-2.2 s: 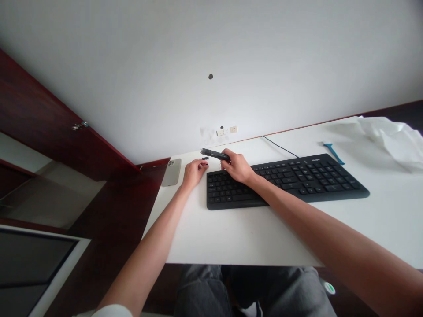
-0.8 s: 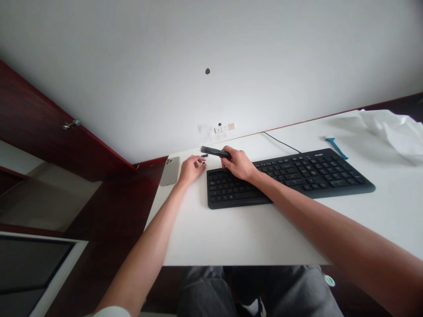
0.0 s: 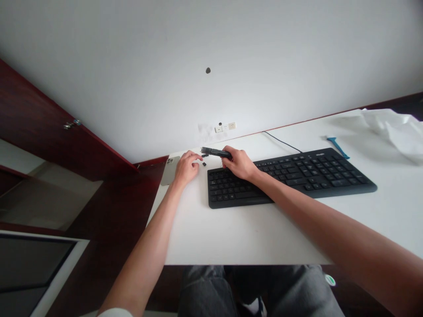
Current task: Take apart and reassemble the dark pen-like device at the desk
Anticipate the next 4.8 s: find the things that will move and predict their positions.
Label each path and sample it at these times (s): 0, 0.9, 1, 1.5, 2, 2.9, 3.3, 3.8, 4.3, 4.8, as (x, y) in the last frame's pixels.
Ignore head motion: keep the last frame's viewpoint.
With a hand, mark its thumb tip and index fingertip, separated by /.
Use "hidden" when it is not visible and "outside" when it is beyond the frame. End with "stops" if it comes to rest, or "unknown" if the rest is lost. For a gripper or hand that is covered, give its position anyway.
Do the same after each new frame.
small black keycap: (204, 164) (212, 159) (211, 158) (213, 157) stops
left hand: (193, 164)/(203, 161) (202, 163)/(212, 159) (203, 161)/(212, 158) (212, 155)/(212, 156) (213, 158)/(210, 153) (206, 159)/(212, 155) (208, 159)/(213, 156) (208, 157)/(211, 156) (207, 158)/(210, 155) (209, 156)/(208, 149)

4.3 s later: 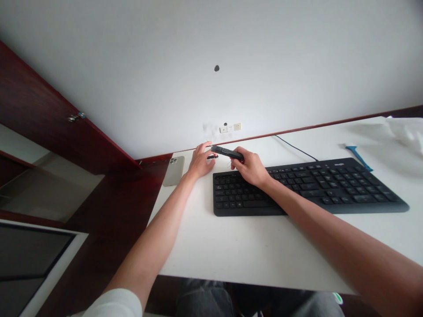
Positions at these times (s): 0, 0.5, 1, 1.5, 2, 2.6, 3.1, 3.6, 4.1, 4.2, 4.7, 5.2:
dark pen-like keycap puller tool: (227, 152) (227, 153) (227, 153) (228, 152) (241, 138) (244, 143) (255, 135) (253, 137) (249, 143) (252, 146) stops
left hand: (212, 160)/(216, 157) (215, 158)/(214, 150) (213, 158)/(216, 156) (213, 158)/(215, 152) (207, 159)/(211, 159) (209, 158)/(214, 157) (226, 162)/(227, 164) (231, 160)/(234, 163) (232, 161)/(233, 166) (232, 161)/(234, 166) (232, 162)/(233, 168) (229, 160)/(229, 170)
right hand: (235, 161)/(233, 162) (235, 162)/(233, 162) (234, 162)/(232, 162) (235, 160)/(234, 161) (241, 147)/(239, 149) (239, 146)/(247, 156) (244, 142)/(239, 152) (241, 145)/(232, 158) (241, 139)/(242, 150) (243, 140)/(242, 152) (245, 143)/(242, 153) (239, 147)/(242, 156)

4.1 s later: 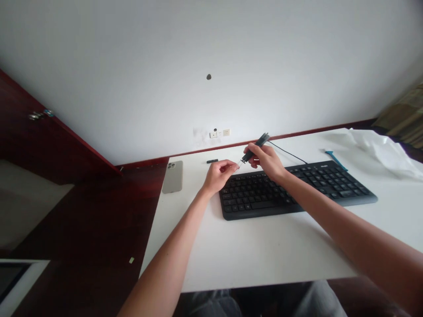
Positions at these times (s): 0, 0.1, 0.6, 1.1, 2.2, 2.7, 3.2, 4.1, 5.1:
dark pen-like keycap puller tool: (255, 148) (258, 150) (259, 152) (258, 153) (260, 152) (263, 150) (257, 156) (254, 160) (253, 159)
left hand: (239, 165)/(238, 169) (240, 165)/(239, 170) (239, 166)/(238, 171) (237, 163)/(235, 174) (238, 165)/(236, 171) (236, 172)/(236, 171) (238, 179)/(239, 179) (237, 179)/(238, 180) (234, 172)/(240, 172)
right hand: (249, 144)/(247, 155) (251, 145)/(248, 156) (253, 148)/(247, 158) (248, 151)/(248, 160) (247, 154)/(248, 159) (250, 153)/(250, 158) (244, 160)/(244, 166) (243, 165)/(244, 171) (242, 164)/(242, 170)

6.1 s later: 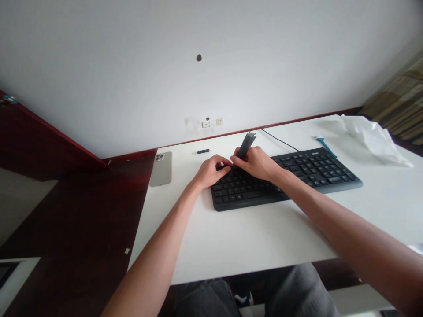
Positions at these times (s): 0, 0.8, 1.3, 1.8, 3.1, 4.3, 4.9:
right hand: (233, 158)/(237, 165) (233, 162)/(240, 168) (236, 164)/(240, 172) (235, 163)/(240, 170) (234, 163)/(240, 175) (234, 161)/(237, 170) (236, 160)/(243, 169)

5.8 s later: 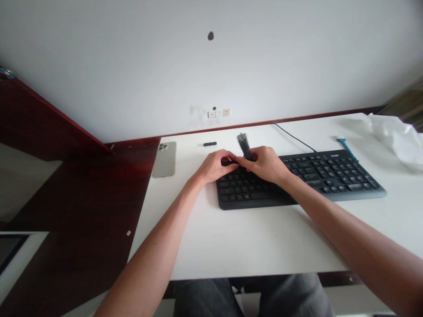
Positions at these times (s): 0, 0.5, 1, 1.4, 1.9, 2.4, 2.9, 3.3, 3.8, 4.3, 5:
dark pen-like keycap puller tool: (246, 149) (239, 150) (239, 150) (252, 138) (245, 142) stops
small black keycap: hidden (240, 164) (241, 163) (239, 162) (223, 156) (224, 155) (219, 156) (217, 156) stops
left hand: (237, 166)/(239, 162) (238, 166)/(239, 163) (240, 165)/(239, 164) (240, 164)/(238, 164) (222, 155)/(223, 154) (223, 154)/(222, 153) (219, 158)/(219, 157) (218, 156)/(216, 157) (217, 152)/(215, 155) (213, 152)/(213, 151) (213, 148)/(214, 150)
right hand: (236, 158)/(250, 167) (240, 156)/(248, 164) (241, 158)/(248, 164) (248, 149)/(252, 159) stops

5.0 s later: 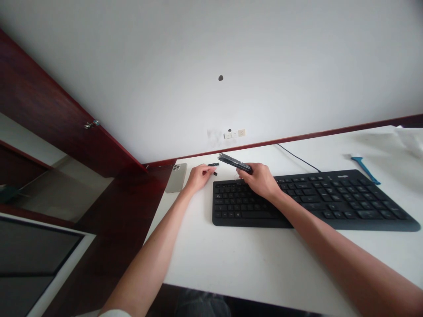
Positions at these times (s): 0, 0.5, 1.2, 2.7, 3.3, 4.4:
left hand: (214, 169)/(217, 170) (215, 171)/(215, 174) (205, 169)/(211, 171) (215, 172)/(217, 173) (208, 171)/(214, 172) (216, 171)/(220, 172)

